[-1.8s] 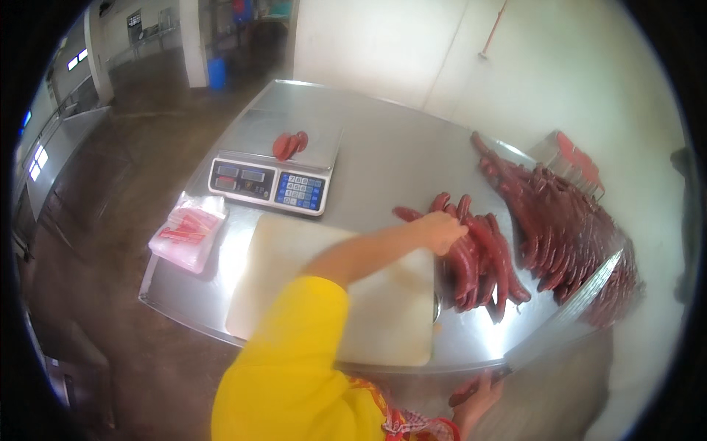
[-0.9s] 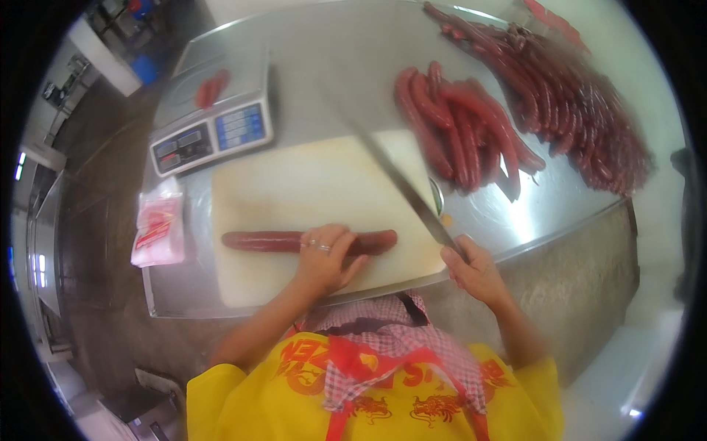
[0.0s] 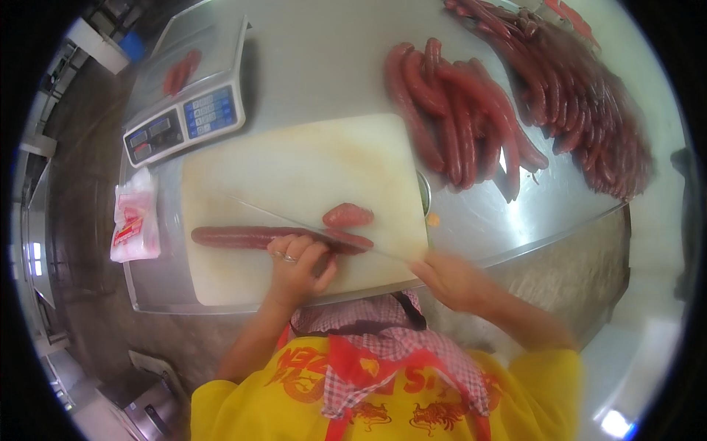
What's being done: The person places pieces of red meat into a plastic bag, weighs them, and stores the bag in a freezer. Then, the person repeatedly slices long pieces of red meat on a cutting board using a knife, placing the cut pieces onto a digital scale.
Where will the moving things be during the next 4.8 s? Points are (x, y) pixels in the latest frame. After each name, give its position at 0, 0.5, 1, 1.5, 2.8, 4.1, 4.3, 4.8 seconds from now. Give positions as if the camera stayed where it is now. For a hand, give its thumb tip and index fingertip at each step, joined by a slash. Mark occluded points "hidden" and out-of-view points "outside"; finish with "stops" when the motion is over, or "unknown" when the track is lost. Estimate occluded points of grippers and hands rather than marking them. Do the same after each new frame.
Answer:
long kitchen knife: (337, 237) (318, 231) (285, 224) (276, 222) (295, 256) (221, 231) (257, 252) (222, 231)
long red sausage: (282, 238) (279, 238) (271, 239) (264, 238) (258, 233) (246, 234) stops
left hand: (329, 256)/(326, 248) (320, 256)/(316, 248) (312, 257)/(306, 250) (301, 255)/(294, 247) (261, 248)/(253, 241) (236, 252)/(226, 244) (225, 247)/(212, 236) (219, 248)/(212, 240)
right hand: (412, 266)/(426, 271) (384, 264)/(402, 269) (354, 258)/(375, 261) (342, 260)/(363, 263) (361, 293)/(382, 295) (284, 271)/(308, 270) (309, 293)/(332, 289) (270, 270)/(293, 274)

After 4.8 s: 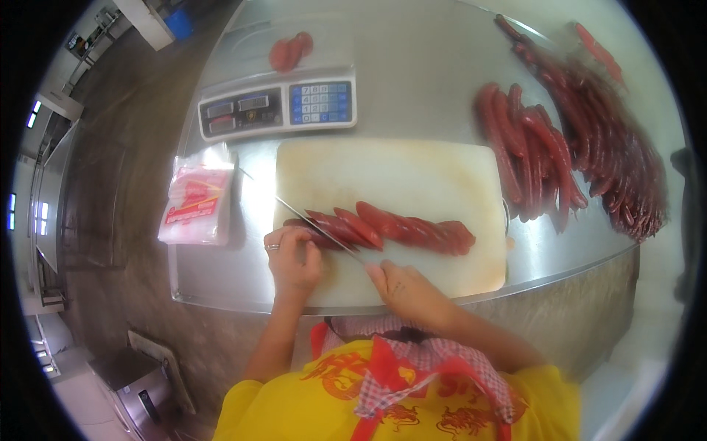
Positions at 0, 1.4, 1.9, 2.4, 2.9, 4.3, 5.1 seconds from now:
long kitchen knife: (318, 228) (483, 252) (478, 212) (487, 201) (483, 203) (493, 201) (506, 209)
long red sausage: (342, 232) (425, 234) (418, 191) (416, 158) (251, 24) (264, 50) (264, 50)
small bunch of sausage slices: hidden (443, 244) (443, 244) (443, 244) (443, 244) (406, 160) (427, 84)
left hand: (310, 245)/(306, 236) (398, 202)/(385, 186) (432, 204)/(406, 169) (422, 170)/(411, 151) (267, 29)/(247, 27) (419, 181)/(421, 173) (435, 74)/(431, 72)
right hand: (373, 273)/(389, 279) (515, 272)/(508, 301) (506, 247)/(494, 278) (508, 235)/(493, 264) (507, 241)/(495, 268) (513, 237)/(493, 266) (522, 246)/(499, 273)

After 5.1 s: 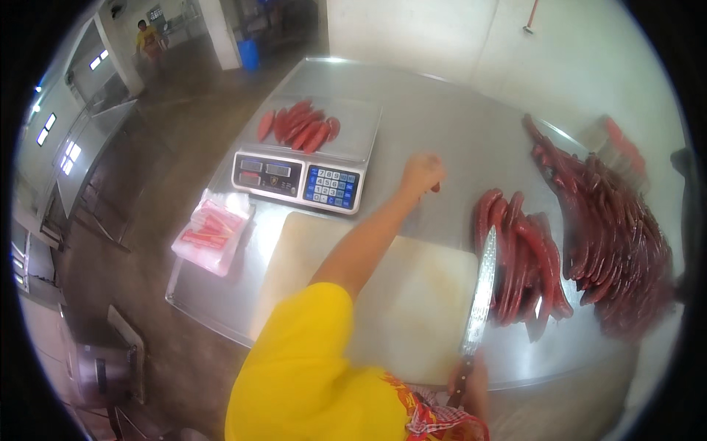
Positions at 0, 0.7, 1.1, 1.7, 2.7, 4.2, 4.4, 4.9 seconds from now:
long kitchen knife: (479, 309) (516, 307) (546, 327) (494, 296) (413, 329) (403, 332) (415, 352) (397, 334)
small bunch of sausage slices: (431, 182) (408, 171) stops
long red sausage: (482, 226) (475, 239) (511, 223) (374, 320) (380, 325) (364, 320) (355, 317) (349, 314)
left hand: (441, 174)/(438, 170) (484, 232)/(471, 225) (525, 211)/(521, 211) (387, 323)/(376, 308) (411, 347)/(415, 347) (385, 340)/(388, 337) (385, 341)/(386, 336) (375, 337)/(376, 331)
right hand: (486, 346)/(459, 366) (505, 359)/(475, 370) (526, 373)/(497, 379) (499, 350)/(473, 365) (456, 360)/(463, 363) (448, 372)/(454, 378) (463, 392)/(470, 393) (437, 374)/(446, 377)

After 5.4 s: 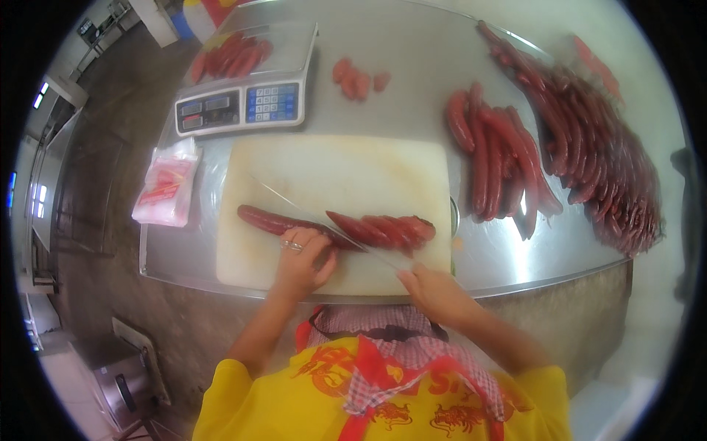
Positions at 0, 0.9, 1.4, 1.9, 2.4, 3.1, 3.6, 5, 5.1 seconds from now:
long kitchen knife: (340, 234) (296, 220) (296, 223) (298, 236) (296, 245) (261, 219) (372, 234) (471, 140) (502, 149)
long red sausage: (309, 229) (305, 228) (300, 227) (299, 225) (302, 223) (307, 222) (331, 218) (353, 100) (353, 100)
left hand: (334, 253)/(332, 243) (316, 249)/(314, 241) (302, 245)/(298, 237) (288, 242)/(284, 232) (272, 234)/(268, 224) (263, 231)/(257, 221) (255, 186)/(255, 181) (425, 103)/(417, 95) (460, 125)/(447, 112)
right hand: (398, 276)/(415, 279) (350, 261)/(372, 264) (347, 265)/(368, 270) (348, 281)/(370, 288) (343, 293)/(366, 302) (297, 257)/(321, 267) (429, 276)/(429, 302) (497, 184)/(482, 215) (524, 214)/(502, 241)

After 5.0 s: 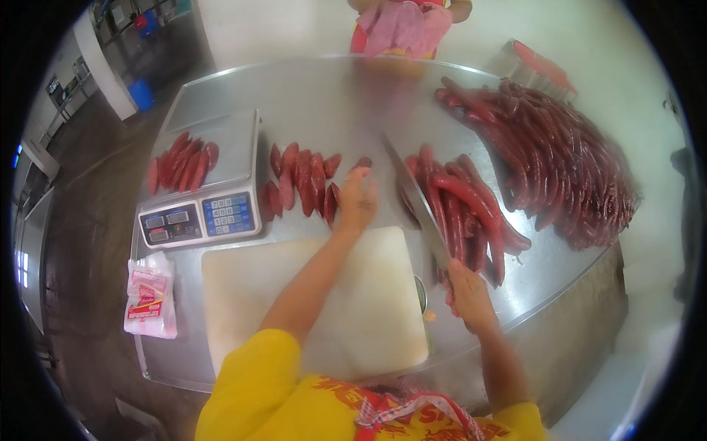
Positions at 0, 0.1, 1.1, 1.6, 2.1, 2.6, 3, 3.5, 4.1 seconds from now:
long kitchen knife: (425, 218) (458, 218) (367, 323) (347, 344) (370, 360) (355, 360) (294, 326) (288, 325) (278, 321)
short red sausage: (410, 187) (413, 191) (326, 347) (321, 343) (320, 341) (312, 337) (309, 334) stops
left hand: (376, 183)/(367, 173) (415, 190)/(400, 179) (344, 353)/(336, 348) (344, 356)/(336, 355) (339, 352)/(336, 351) (319, 352)/(321, 352) (314, 354)/(314, 353) (305, 355)/(307, 352) (296, 351)/(293, 346)
right hand: (456, 260)/(448, 286) (487, 279)/(471, 304) (436, 346)/(441, 351) (409, 359)/(424, 357) (437, 384)/(451, 383) (415, 390)/(428, 386) (353, 361)/(372, 362) (341, 359)/(361, 361) (334, 361)/(353, 364)

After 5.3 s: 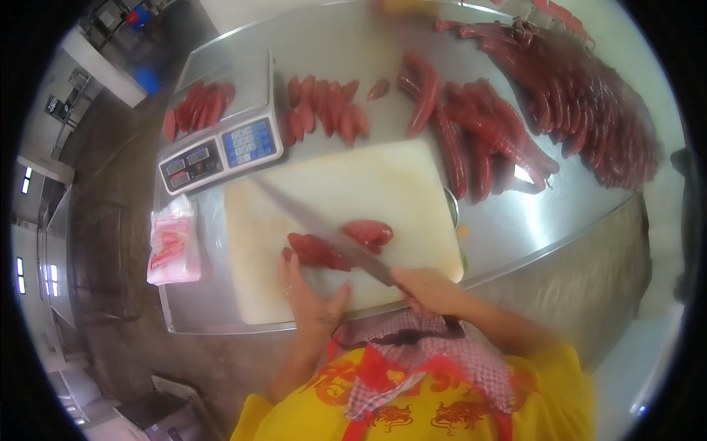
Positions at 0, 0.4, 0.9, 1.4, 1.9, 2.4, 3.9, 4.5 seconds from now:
long kitchen knife: (337, 237) (470, 189) (517, 171) (452, 186) (417, 219) (430, 191) (382, 251) (395, 265)
short red sausage: (337, 245) (347, 138) (321, 129) stops
long red sausage: (426, 93) (426, 93) (429, 85) (369, 248) (348, 224) (356, 246) (343, 243) (340, 245)
left hand: (338, 276)/(302, 251) (376, 143)/(340, 115) (439, 92)/(416, 82) (359, 255)/(346, 232) (389, 243)/(383, 224) (389, 262)/(390, 241) (383, 266)/(378, 257) (371, 268)/(365, 257)
right hand: (391, 267)/(405, 293) (506, 245)/(492, 278) (539, 236)/(514, 264) (500, 242)/(486, 270) (488, 250)/(493, 259) (505, 247)/(504, 252) (456, 277)/(467, 281) (455, 288)/(471, 294)

